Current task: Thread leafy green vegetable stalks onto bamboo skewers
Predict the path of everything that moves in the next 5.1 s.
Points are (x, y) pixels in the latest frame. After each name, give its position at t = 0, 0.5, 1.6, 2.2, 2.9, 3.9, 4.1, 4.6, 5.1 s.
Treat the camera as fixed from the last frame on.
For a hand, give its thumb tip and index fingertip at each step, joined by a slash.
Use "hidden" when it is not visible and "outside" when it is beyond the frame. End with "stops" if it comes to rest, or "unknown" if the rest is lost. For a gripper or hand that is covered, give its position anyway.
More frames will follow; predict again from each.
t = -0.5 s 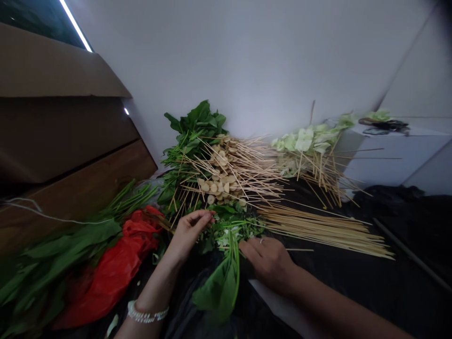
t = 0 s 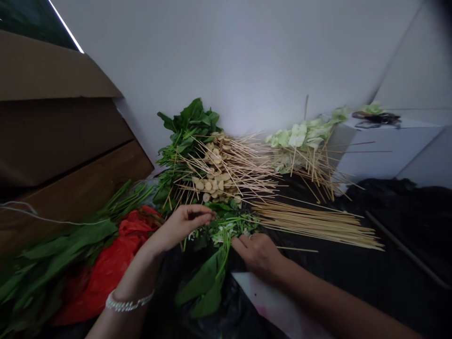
bamboo skewer with leafy green stalks: (218, 266) (236, 221) (229, 185) (235, 186) (222, 257) (215, 252) (211, 241) (211, 238) (211, 245)
black plastic sheet: (219, 320) (219, 320) (242, 307) (237, 299) stops
left hand: (216, 218)/(217, 216) (221, 224)/(232, 230) (285, 260)/(295, 245) unknown
right hand: (241, 245)/(237, 248) (261, 216)/(255, 217) (254, 186)/(247, 188) (261, 190)/(254, 187) (237, 237)/(240, 245) (231, 232)/(229, 235) (228, 225)/(225, 228) (224, 224)/(222, 218) (218, 234)/(221, 241)

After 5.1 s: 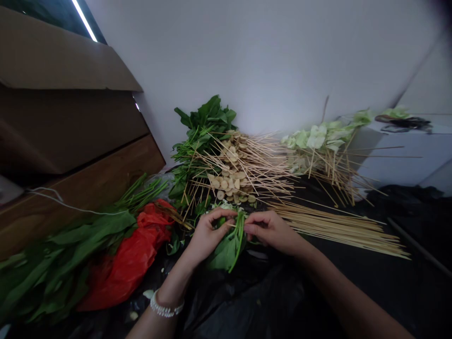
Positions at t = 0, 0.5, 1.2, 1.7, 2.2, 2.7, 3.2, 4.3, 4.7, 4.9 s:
bamboo skewer with leafy green stalks: (234, 240) (232, 235) (230, 236) (231, 236) (231, 236) (267, 180) (268, 182) (242, 206) (233, 251) (234, 238)
left hand: (233, 221)/(237, 217) (226, 214)/(224, 210) (228, 216)/(227, 212) (233, 220)/(230, 216) (234, 219)/(232, 218) (249, 234)/(246, 226) (248, 233)/(254, 230) (221, 215)/(224, 217) (221, 209)/(218, 204) (227, 212)/(226, 205)
right hand: (242, 230)/(245, 237) (245, 225)/(244, 219) (245, 225)/(243, 218) (244, 226)/(241, 220) (243, 224)/(242, 228) (284, 186)/(286, 191) (280, 188)/(280, 192) (266, 207)/(262, 209) (250, 231)/(246, 232) (248, 224)/(245, 226)

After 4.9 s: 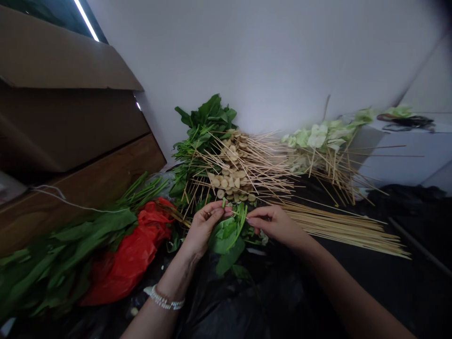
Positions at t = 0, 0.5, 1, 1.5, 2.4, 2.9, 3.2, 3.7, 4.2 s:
bamboo skewer with leafy green stalks: (233, 235) (232, 235) (232, 235) (232, 234) (231, 237) (229, 236) (229, 236) (228, 237) (241, 222)
left hand: (226, 209)/(225, 203) (227, 210)/(227, 207) (229, 211)/(228, 208) (231, 213)/(229, 210) (239, 222)/(239, 218) (236, 221)/(234, 222) (237, 222)/(236, 219) (236, 219)/(231, 219) (211, 204)/(213, 202)
right hand: (247, 222)/(244, 224) (247, 221)/(243, 223) (247, 221)/(243, 223) (246, 222)/(242, 225) (242, 224)/(237, 226) (243, 226)/(244, 235) (245, 224)/(242, 230) (245, 223)/(243, 229) (259, 210)/(264, 218)

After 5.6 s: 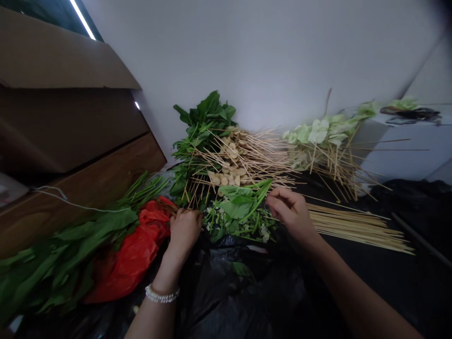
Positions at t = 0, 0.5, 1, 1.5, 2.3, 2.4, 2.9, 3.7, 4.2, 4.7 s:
bamboo skewer with leafy green stalks: (246, 202) (247, 200) (248, 200) (238, 226) (226, 234) (225, 234) (225, 234) (227, 234) (222, 235) (211, 231)
left hand: (201, 215)/(202, 218) (204, 216)/(216, 211) (213, 217)/(213, 218) (211, 205)/(211, 201) (219, 210)/(217, 208) (219, 210)/(218, 209) (221, 212)/(220, 210) (225, 214)/(223, 212) (227, 218)/(228, 216) (216, 210)/(218, 210)
right hand: (267, 198)/(271, 209) (268, 197)/(271, 207) (266, 198)/(271, 209) (265, 220)/(263, 229) (243, 223)/(243, 229) (243, 224)/(243, 229) (242, 225)/(242, 230) (241, 224)/(241, 230) (243, 223)/(243, 230) (271, 219)/(270, 229)

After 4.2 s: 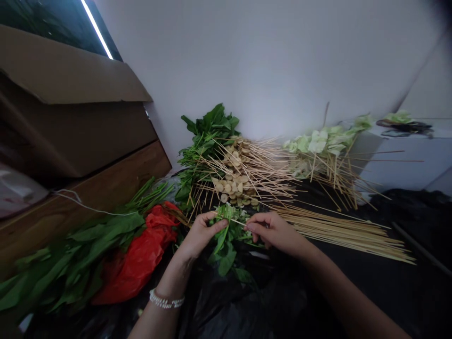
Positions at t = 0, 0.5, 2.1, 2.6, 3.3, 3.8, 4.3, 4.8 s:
bamboo skewer with leafy green stalks: (227, 237) (221, 233) (217, 108) stops
black plastic sheet: (261, 300) (261, 300) (261, 300) (261, 300) (282, 304) (285, 296) (280, 292) (269, 316)
single small green leaf: (244, 276) (244, 276) (244, 276) (244, 276) (244, 276) (244, 276) (244, 276) (224, 233)
left hand: (231, 223)/(232, 221) (220, 215)/(222, 216) (210, 202)/(216, 205) (208, 193)/(214, 196) (246, 294)/(255, 275) (241, 282)/(249, 271) (247, 285)/(253, 273) (226, 229)/(227, 228)
right hand: (246, 228)/(246, 235) (273, 225)/(272, 234) (293, 180)/(286, 182) (331, 229)/(323, 212) (348, 313)/(335, 310) (352, 265)/(341, 261) (299, 239)/(289, 233) (252, 276)/(249, 279)

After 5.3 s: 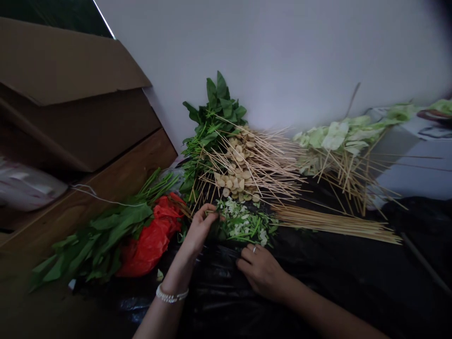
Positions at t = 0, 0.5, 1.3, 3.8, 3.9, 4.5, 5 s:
large bunch of leafy green stalks: (117, 226) (117, 226) (117, 226) (114, 224) (112, 223) (114, 225) (103, 220)
left hand: (219, 214)/(220, 211) (221, 225)/(219, 225) (208, 211)/(216, 223) (150, 204)/(143, 202) (148, 204)/(142, 202) (147, 207)/(143, 201) (138, 200)/(133, 194)

